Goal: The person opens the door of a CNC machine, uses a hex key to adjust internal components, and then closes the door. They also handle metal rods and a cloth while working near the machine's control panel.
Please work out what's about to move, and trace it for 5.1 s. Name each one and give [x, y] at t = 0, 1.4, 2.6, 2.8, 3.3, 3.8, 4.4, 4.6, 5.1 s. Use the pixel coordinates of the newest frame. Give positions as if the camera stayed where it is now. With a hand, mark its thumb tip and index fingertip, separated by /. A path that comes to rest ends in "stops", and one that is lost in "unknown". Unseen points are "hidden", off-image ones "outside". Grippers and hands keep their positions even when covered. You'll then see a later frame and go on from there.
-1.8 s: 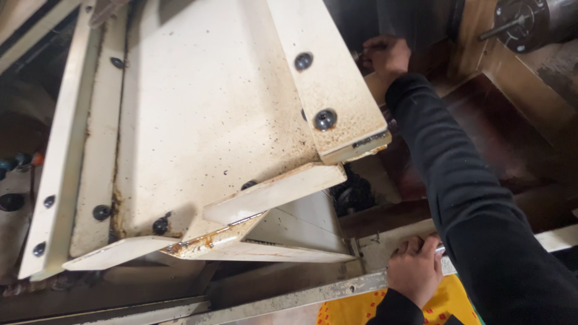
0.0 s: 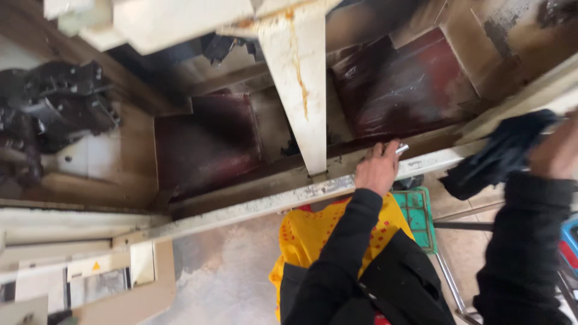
cream sliding machine door with windows: [63, 257] [63, 257] [2, 254] [52, 218] [217, 212] [274, 216] stops
cream sliding machine door with windows: [537, 97] [537, 97] [400, 104] [422, 104] [371, 143] [387, 154] stops
black cloth: hidden hidden [353, 182] [350, 182] [361, 192] [367, 192] stops
machined steel rod: hidden hidden hidden hidden hidden [297, 210] [394, 265] [414, 278] [441, 277]
machined steel rod: [401, 150] [104, 318] [176, 196] [226, 197] [288, 164] [285, 204] [387, 266] [402, 278] [412, 280]
left hand: [397, 156]/[398, 140] [115, 317]/[100, 323] [182, 191]/[182, 181] [236, 191]/[237, 181] [304, 167]/[306, 152] [302, 195]/[297, 173] [413, 278]/[412, 263] [421, 289]/[425, 276] [410, 287]/[421, 258]

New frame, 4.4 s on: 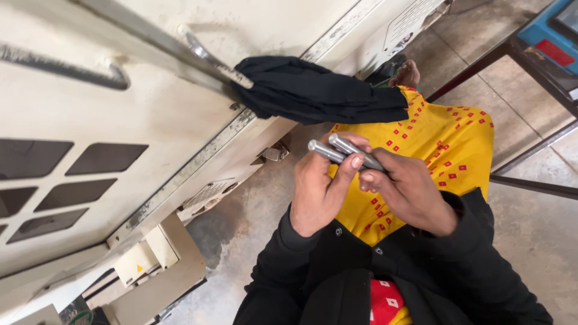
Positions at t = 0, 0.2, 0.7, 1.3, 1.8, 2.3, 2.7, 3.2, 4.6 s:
machined steel rod: [356, 153] [375, 156] [402, 142] [412, 132] [410, 140] [576, 60] outside outside outside
machined steel rod: [331, 154] [346, 159] [364, 157] [370, 160] [364, 144] [318, 35] [320, 51] stops
left hand: [359, 153]/[359, 140] [363, 160]/[373, 147] [362, 165]/[367, 131] [360, 164]/[370, 126] [360, 147]/[364, 121] [309, 49]/[311, 31] [311, 60]/[315, 44] stops
right hand: [363, 174]/[362, 168] [380, 178]/[380, 175] [405, 168]/[388, 161] [416, 162]/[396, 161] [414, 148]/[416, 145] [539, 80]/[542, 77] outside [577, 46]/outside outside

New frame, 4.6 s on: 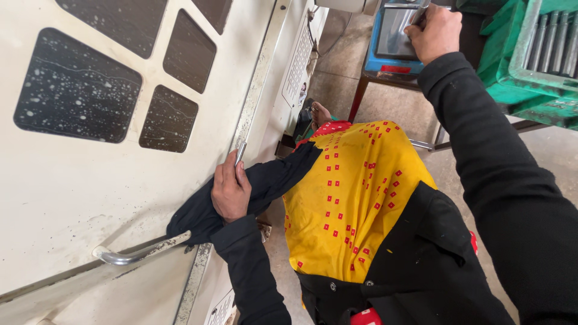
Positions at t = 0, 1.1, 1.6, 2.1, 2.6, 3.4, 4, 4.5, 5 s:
machined steel rod: [419, 15] [399, 31] [311, 147] [228, 140] [226, 151] [228, 155] [228, 152] [215, 152] [365, 129]
machined steel rod: [240, 153] [237, 150] [312, 161] [410, 26] [421, 23] [427, 5] [422, 7] [458, 72] [372, 131]
left hand: [239, 162]/[233, 151] [238, 154]/[232, 149] [303, 147]/[314, 140] [242, 138]/[244, 131] [234, 148]/[236, 141] [238, 153]/[238, 144] [236, 151]/[236, 143] [223, 148]/[228, 144] [360, 121]/[374, 117]
right hand: [405, 27]/[418, 20] [381, 52]/[386, 55] [326, 164]/[323, 154] [390, 48]/[396, 43] [402, 45]/[415, 32] [409, 26]/[421, 16] [406, 22]/[411, 15] [441, 77]/[429, 83] [371, 151]/[376, 138]

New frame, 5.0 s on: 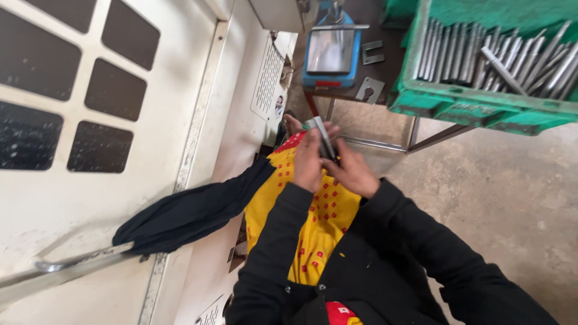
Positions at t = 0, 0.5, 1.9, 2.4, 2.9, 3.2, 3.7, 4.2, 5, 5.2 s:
machined steel rod: [318, 138] [429, 123] [322, 183] [315, 207] [320, 203] [314, 205] [313, 205] [302, 205] [334, 204] [311, 206]
machined steel rod: [325, 140] [438, 124] [307, 191] [299, 211] [311, 216] [300, 211] [306, 225] [298, 211] [329, 203] [300, 214]
slotted metal snap gauge: [369, 90] [370, 90] [282, 208] [273, 224] [275, 225] [274, 230] [270, 236] [280, 230] stops
left hand: [313, 132]/[328, 127] [371, 111]/[367, 98] [292, 192]/[301, 187] [284, 198]/[300, 199] [287, 200]/[304, 203] [284, 201]/[300, 205] [285, 207]/[304, 211] [288, 202]/[300, 205] stops
right hand: [324, 159]/[329, 146] [421, 126]/[419, 126] [322, 198]/[318, 184] [313, 214]/[309, 204] [315, 228]/[318, 216] [314, 219]/[310, 207] [312, 229]/[306, 213] [310, 216]/[302, 200] [315, 225]/[331, 210] [311, 226]/[306, 203]

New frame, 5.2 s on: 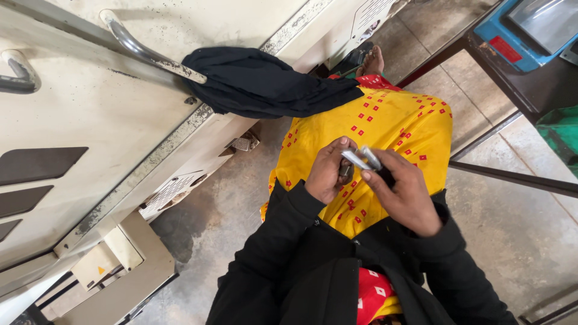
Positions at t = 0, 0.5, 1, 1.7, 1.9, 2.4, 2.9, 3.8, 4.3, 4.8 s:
machined steel rod: [374, 162] [374, 161] [370, 162] [372, 163] [370, 166] [374, 163] [389, 165] outside outside hidden
machined steel rod: [357, 161] [355, 170] [354, 162] [356, 172] [355, 167] [348, 164] [374, 178] outside outside outside
slotted metal snap gauge: [347, 166] [356, 169] [350, 166] [353, 171] [349, 168] [352, 165] [340, 159] [321, 150] [307, 142] [313, 143]
left hand: [344, 137]/[354, 152] [352, 140]/[361, 157] [346, 138]/[359, 151] [350, 145]/[361, 161] [346, 140]/[354, 156] [345, 138]/[358, 155] [338, 136]/[341, 151] [318, 126]/[324, 141] [305, 120]/[311, 132] [311, 124]/[316, 135]
right hand: [361, 179]/[371, 155] [357, 182]/[366, 168] [362, 177]/[367, 149] [363, 184]/[360, 168] [366, 182]/[372, 168] [364, 174]/[369, 164] [360, 170]/[377, 170] outside outside outside

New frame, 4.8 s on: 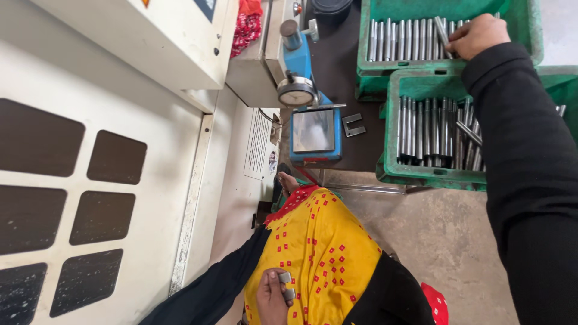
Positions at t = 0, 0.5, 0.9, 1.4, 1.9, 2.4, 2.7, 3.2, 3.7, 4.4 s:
slotted metal snap gauge: [286, 285] [287, 287] [277, 290] [276, 303] [292, 292] [292, 290] [287, 292] [290, 293] [322, 292] [303, 300]
pair of dark steel rods: hidden hidden hidden [453, 111] [452, 105] [452, 104] [466, 117] [442, 112] [335, 279] [318, 319]
left hand: [272, 272]/[284, 276] [272, 275]/[284, 278] [264, 278]/[276, 279] [262, 291]/[272, 290] [278, 280]/[289, 281] [278, 279]/[288, 279] [273, 282]/[283, 281] [277, 283]/[286, 281] [295, 284]/[314, 274] [304, 296]/[313, 297]
right hand: [440, 42]/[447, 32] [456, 29]/[453, 29] [467, 114]/[475, 105] [431, 92]/[453, 88] [430, 99]/[450, 77] [434, 91]/[439, 78] [461, 63]/[469, 74] [470, 66]/[464, 96] [328, 273]/[326, 267] [311, 283]/[308, 277]

